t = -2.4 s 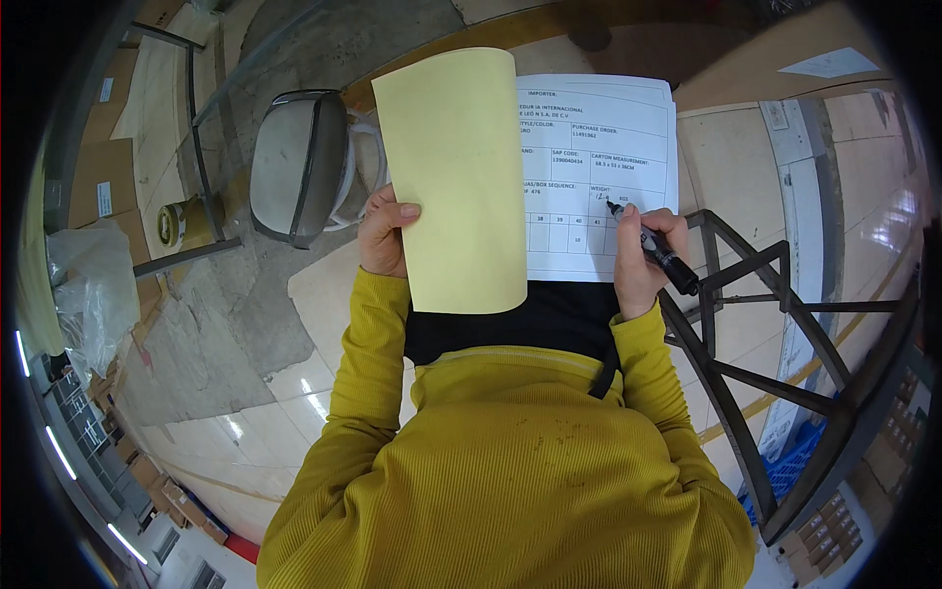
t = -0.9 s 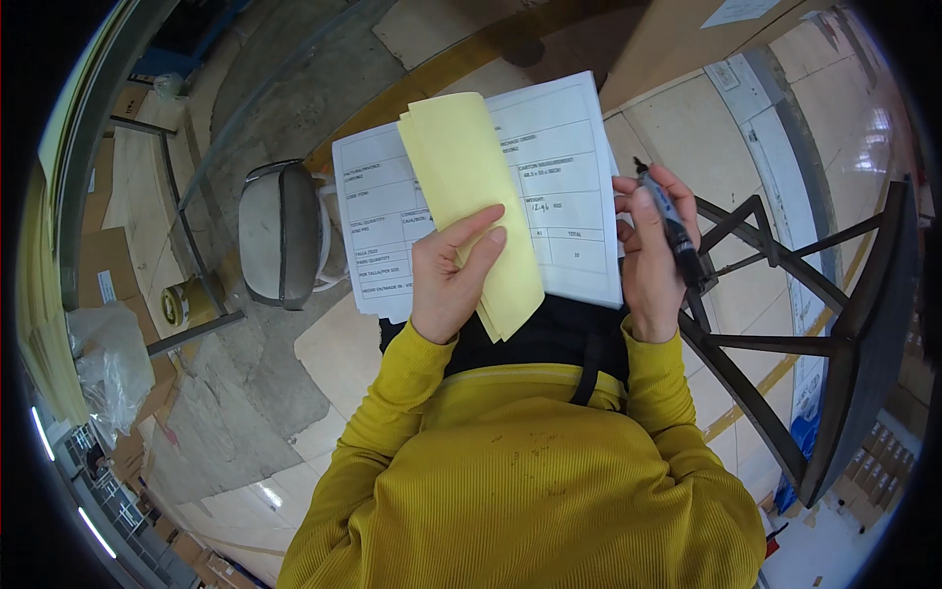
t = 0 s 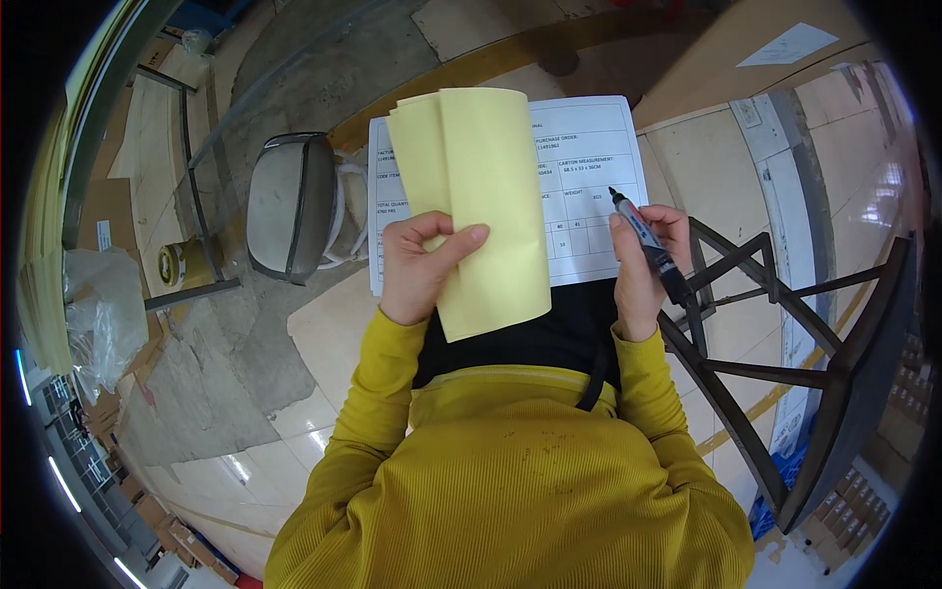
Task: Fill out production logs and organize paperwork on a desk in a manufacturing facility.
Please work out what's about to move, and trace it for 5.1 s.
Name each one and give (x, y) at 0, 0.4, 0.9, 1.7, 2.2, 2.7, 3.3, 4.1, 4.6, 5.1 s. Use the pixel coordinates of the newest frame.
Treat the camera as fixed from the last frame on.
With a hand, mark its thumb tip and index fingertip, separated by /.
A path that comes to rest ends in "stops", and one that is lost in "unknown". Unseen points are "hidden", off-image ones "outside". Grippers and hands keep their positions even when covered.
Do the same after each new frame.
black marker pen: (649, 244) (630, 235) (624, 233) (632, 233) (638, 233) (636, 235) (690, 245) (658, 251) (621, 266) (745, 251)
stack of white printed label forms: (556, 194) (543, 193) (542, 189) (543, 189) (542, 187) (539, 189) (565, 191) (586, 194) (514, 219) (514, 219)
bunch of yellow-backed label sheets: (474, 211) (455, 215) (455, 210) (450, 211) (448, 209) (449, 211) (467, 203) (519, 206) (508, 197) hidden
left hand: (480, 231)/(477, 238) (441, 235)/(442, 232) (438, 231)/(440, 228) (430, 232)/(433, 224) (425, 229)/(427, 221) (424, 229)/(428, 220) (458, 227)/(456, 214) (542, 220)/(546, 205) (529, 212)/(522, 221) unknown
right hand: (620, 213)/(635, 215) (598, 201)/(612, 214) (591, 203)/(606, 213) (604, 202)/(616, 213) (608, 201)/(620, 213) (607, 201)/(617, 214) (670, 213)/(679, 201) (645, 224)/(653, 206) (576, 247)/(588, 219) (738, 213)/(751, 195)

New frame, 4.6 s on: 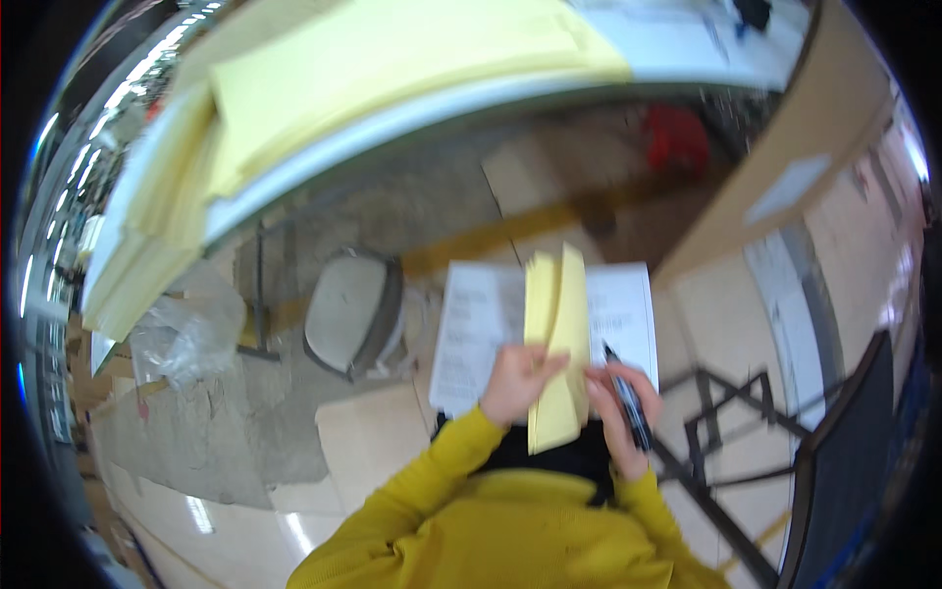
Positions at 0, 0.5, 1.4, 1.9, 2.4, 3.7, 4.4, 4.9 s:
black marker pen: (629, 401) (727, 382) (704, 387) (647, 380) (638, 378) (645, 378) (665, 377) (675, 371)
stack of white printed label forms: (603, 331) (603, 331) (603, 331) (551, 352) stops
bunch of yellow-backed label sheets: (551, 346) (539, 109) (317, 134) hidden hidden hidden hidden hidden
left hand: (565, 359)/(558, 365) (461, 176)/(429, 65) (438, 212)/(406, 152) (593, 426)/(599, 398) (592, 419)/(597, 395) (592, 415)/(597, 394) (596, 417)/(598, 396) (618, 401)/(616, 373)
right hand: (596, 387)/(607, 366) (720, 355)/(733, 339) (690, 355)/(689, 358) (623, 355)/(637, 368) (614, 357)/(629, 367) (624, 354)/(636, 366) (642, 350)/(653, 357) (665, 344)/(674, 331)

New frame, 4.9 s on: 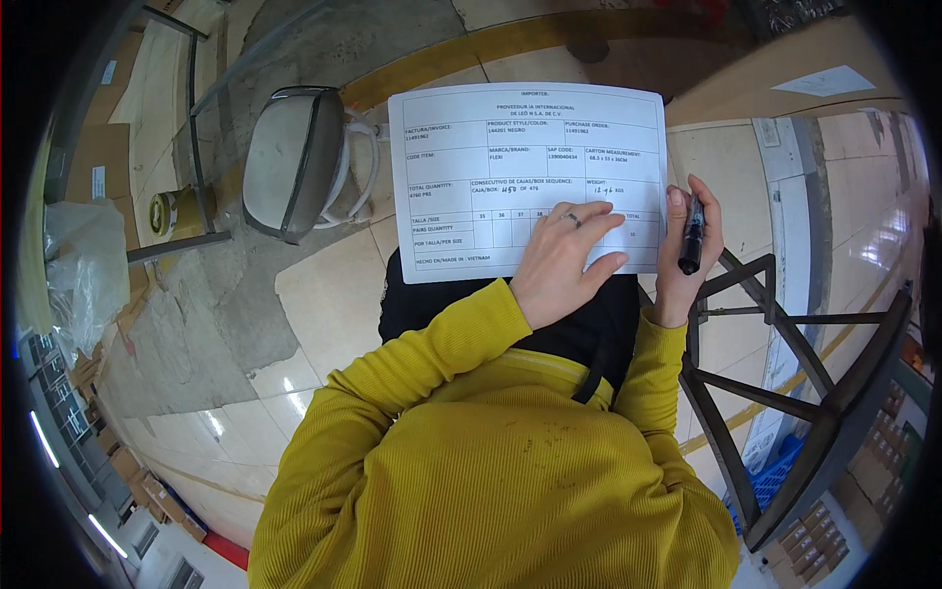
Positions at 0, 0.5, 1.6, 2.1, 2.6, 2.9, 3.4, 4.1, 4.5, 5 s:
black marker pen: (692, 233) (683, 252) (698, 245) (680, 255) (677, 252) (664, 240) (646, 235) stops
stack of white printed label forms: (527, 181) (529, 185) (529, 185) (529, 185) (529, 185) (529, 185) (601, 174) stops
bunch of yellow-backed label sheets: hidden (525, 175) (548, 185) (527, 179) (534, 182) (554, 183) (538, 191) stops
left hand: (617, 258)/(616, 220) (617, 207)/(598, 166) (562, 218)/(558, 193) (618, 270)/(622, 213) (593, 241)/(598, 232) (564, 247)/(573, 249) (541, 256)/(552, 257) stops
right hand: (683, 195)/(694, 181) (621, 237)/(661, 191) (689, 206)/(681, 192) (683, 218)/(681, 205) (662, 216)/(671, 219) (639, 200)/(656, 216) (615, 195)/(632, 214) (611, 194)/(627, 211) (615, 195)/(630, 213) (621, 193)/(634, 213)

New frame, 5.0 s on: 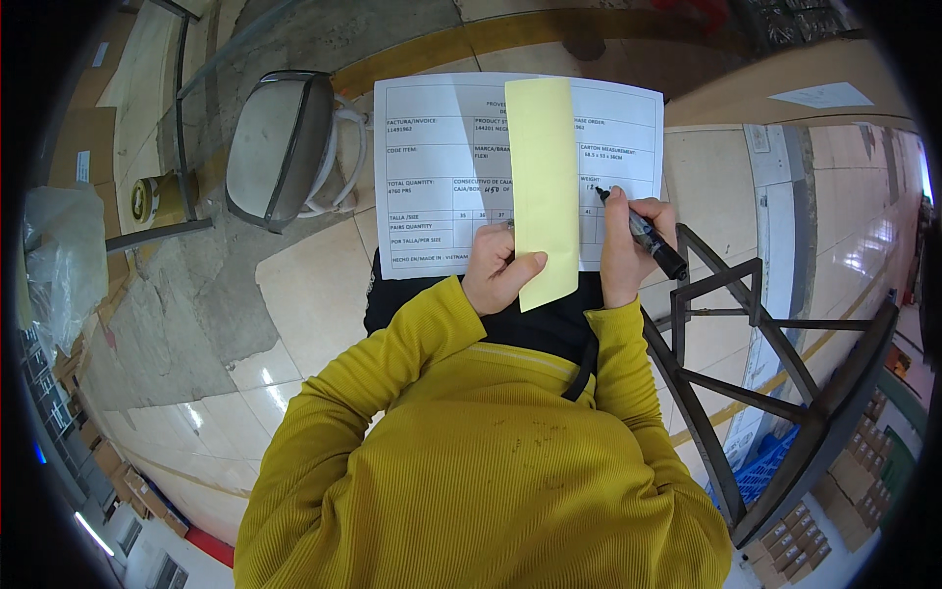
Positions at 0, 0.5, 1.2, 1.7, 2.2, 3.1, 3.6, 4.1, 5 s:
black marker pen: (642, 231) (647, 232) (687, 233) (687, 231) (673, 233) (657, 265) (672, 263) (691, 259) (646, 220)
stack of white printed label forms: (595, 172) (595, 172) (616, 173) (633, 183) (630, 177) (636, 162) (636, 162) (636, 162) (584, 166)
bunch of yellow-backed label sheets: (536, 188) (538, 188) (540, 177) (543, 178) (533, 176) (541, 168) (544, 172) (549, 169) (495, 174)
left hand: (541, 255)/(546, 258) (543, 254)/(549, 257) (564, 248)/(554, 175) (573, 252)/(612, 206) (608, 251)/(613, 197) (602, 217)/(611, 211) (615, 221)/(614, 216) (608, 222)/(600, 229) (471, 208)/(488, 207)
right hand: (619, 193)/(630, 213) (623, 193)/(634, 213) (678, 189)/(695, 179) (672, 195)/(688, 181) (662, 198)/(679, 181) (603, 235)/(629, 197) (633, 223)/(651, 196) (662, 216)/(683, 196) (612, 182)/(634, 198)

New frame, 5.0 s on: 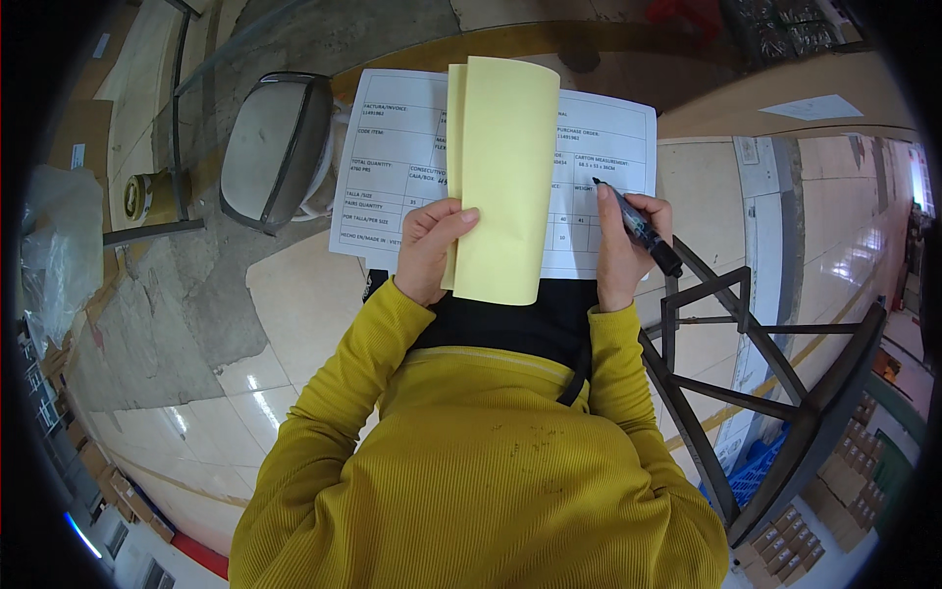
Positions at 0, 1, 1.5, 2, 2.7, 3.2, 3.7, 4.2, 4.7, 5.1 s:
black marker pen: (639, 227) (635, 236) (637, 238) (639, 242) (679, 243) (672, 247) (673, 248) (681, 243) (678, 260) (658, 260)
stack of white printed label forms: (581, 174) (576, 181) (578, 184) (579, 186) (599, 189) (620, 197) (622, 196) (628, 196) (622, 179) (622, 179)
bunch of yellow-backed label sheets: (495, 180) (487, 183) (493, 184) (495, 186) (522, 188) (552, 190) (554, 190) (562, 190) (569, 187) (538, 184)
left hand: (471, 212)/(486, 212) (465, 225)/(466, 212) (477, 224)/(473, 194) (483, 233)/(489, 199) (514, 241)/(537, 222) (555, 246)/(581, 206) (553, 247)/(578, 206) (558, 244)/(585, 203) (579, 225)/(583, 205) (546, 214)/(546, 230)
right hand: (606, 190)/(627, 205) (610, 199)/(618, 216) (613, 202)/(622, 219) (615, 204)/(624, 220) (666, 207)/(685, 205) (660, 211)/(672, 198) (665, 211)/(675, 203) (668, 211)/(674, 203) (630, 238)/(659, 205) (633, 227)/(631, 205)

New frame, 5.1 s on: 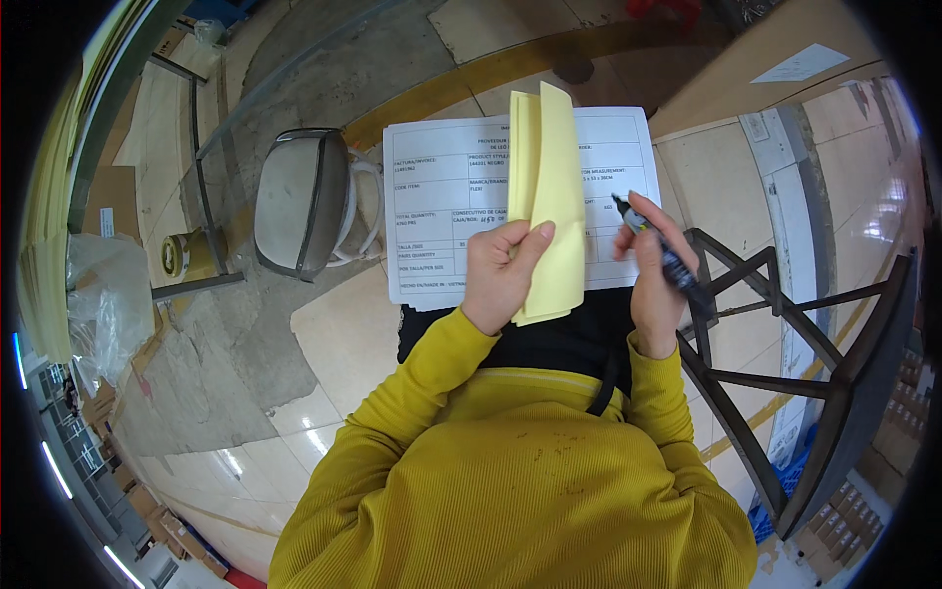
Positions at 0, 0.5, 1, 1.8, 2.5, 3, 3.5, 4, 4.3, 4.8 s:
black marker pen: (664, 256) (644, 256) (638, 264) (633, 259) (641, 237) (641, 238) (642, 238) (648, 238) (649, 241) (664, 246)
stack of white printed label forms: (606, 191) (606, 191) (606, 191) (571, 200) (571, 197) (569, 198) (570, 198) (570, 198) (570, 200) (602, 191)
bunch of yellow-backed label sheets: (539, 203) (543, 206) (544, 207) (481, 218) (484, 217) (483, 218) (483, 217) (484, 217) (485, 218) (503, 210)
left hand: (549, 230)/(554, 246) (579, 264)/(577, 235) (573, 263)/(569, 230) (467, 271)/(475, 268) (476, 278)/(468, 281) (476, 276)/(468, 280) (476, 275)/(467, 282) (476, 276)/(469, 279) (477, 276)/(469, 280) (485, 281)/(475, 267)
right hand: (633, 228)/(630, 208) (618, 225)/(620, 197) (605, 237)/(613, 204) (601, 221)/(625, 233) (605, 207)/(627, 222) (604, 207)/(625, 222) (608, 208)/(629, 223) (615, 206)/(634, 223) (617, 208)/(635, 225) (626, 210)/(645, 223)

